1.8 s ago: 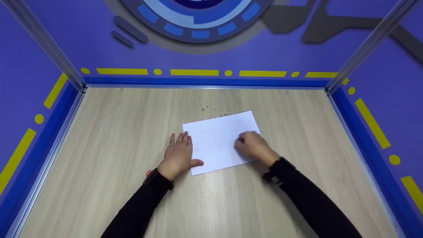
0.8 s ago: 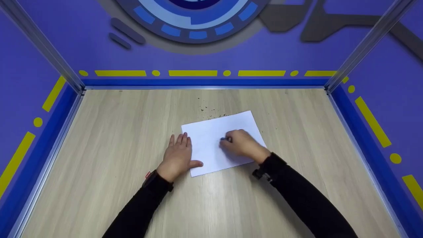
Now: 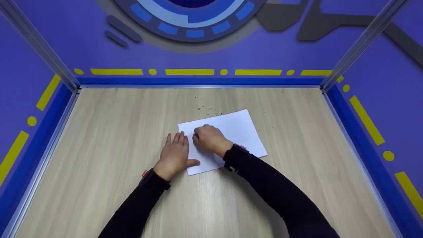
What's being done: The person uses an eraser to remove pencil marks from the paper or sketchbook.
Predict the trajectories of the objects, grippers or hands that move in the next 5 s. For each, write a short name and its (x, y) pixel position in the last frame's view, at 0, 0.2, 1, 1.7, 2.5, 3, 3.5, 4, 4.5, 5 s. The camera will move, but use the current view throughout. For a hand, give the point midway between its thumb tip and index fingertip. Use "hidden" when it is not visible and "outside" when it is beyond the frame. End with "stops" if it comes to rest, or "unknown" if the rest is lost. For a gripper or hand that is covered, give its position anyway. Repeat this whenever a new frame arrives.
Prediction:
small dark eraser: (196, 135) (196, 132) (195, 137) (221, 121) (222, 134) (251, 131) (209, 144) (222, 142) (257, 137) (221, 144)
right hand: (199, 140) (200, 137) (198, 142) (220, 130) (223, 141) (252, 137) (212, 149) (225, 147) (257, 140) (224, 150)

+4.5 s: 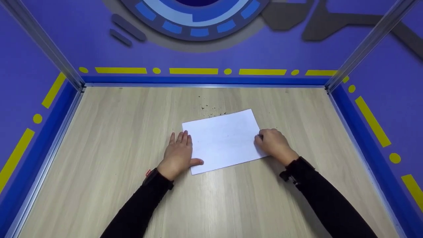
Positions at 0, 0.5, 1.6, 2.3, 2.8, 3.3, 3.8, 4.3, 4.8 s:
small dark eraser: (260, 137) (224, 144) (249, 137) (209, 147) (256, 138) (227, 144) (208, 146) (248, 138) (218, 149)
right hand: (260, 140) (228, 150) (250, 144) (213, 154) (256, 145) (229, 150) (212, 152) (249, 144) (221, 154)

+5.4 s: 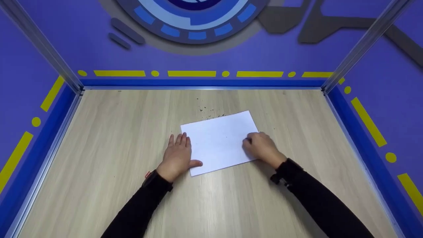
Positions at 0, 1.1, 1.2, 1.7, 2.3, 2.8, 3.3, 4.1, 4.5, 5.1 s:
small dark eraser: (249, 139) (212, 145) (223, 143) (257, 137) (216, 140) (227, 137) (253, 133) (206, 143) (220, 137) (253, 134)
right hand: (248, 146) (216, 151) (225, 149) (259, 143) (220, 146) (231, 143) (255, 139) (211, 149) (224, 144) (255, 140)

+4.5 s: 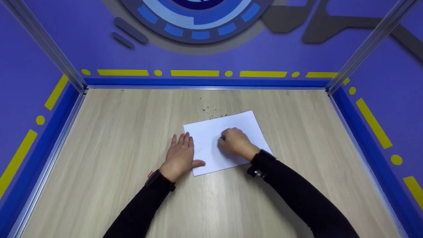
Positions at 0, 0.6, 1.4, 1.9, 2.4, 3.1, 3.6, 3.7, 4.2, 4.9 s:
small dark eraser: (223, 138) (255, 134) (216, 146) (249, 139) (248, 139) (209, 139) (252, 130) (254, 130) (241, 131) (210, 128)
right hand: (226, 144) (257, 140) (219, 153) (250, 146) (250, 145) (212, 144) (253, 137) (256, 137) (243, 136) (215, 134)

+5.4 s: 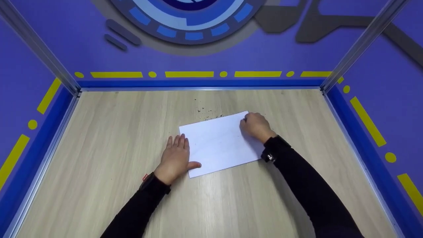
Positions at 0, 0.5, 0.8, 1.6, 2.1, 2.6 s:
small dark eraser: (245, 119) (248, 126) (242, 131) (268, 125) (271, 124) (262, 130)
right hand: (247, 126) (249, 133) (243, 137) (268, 131) (271, 128) (260, 133)

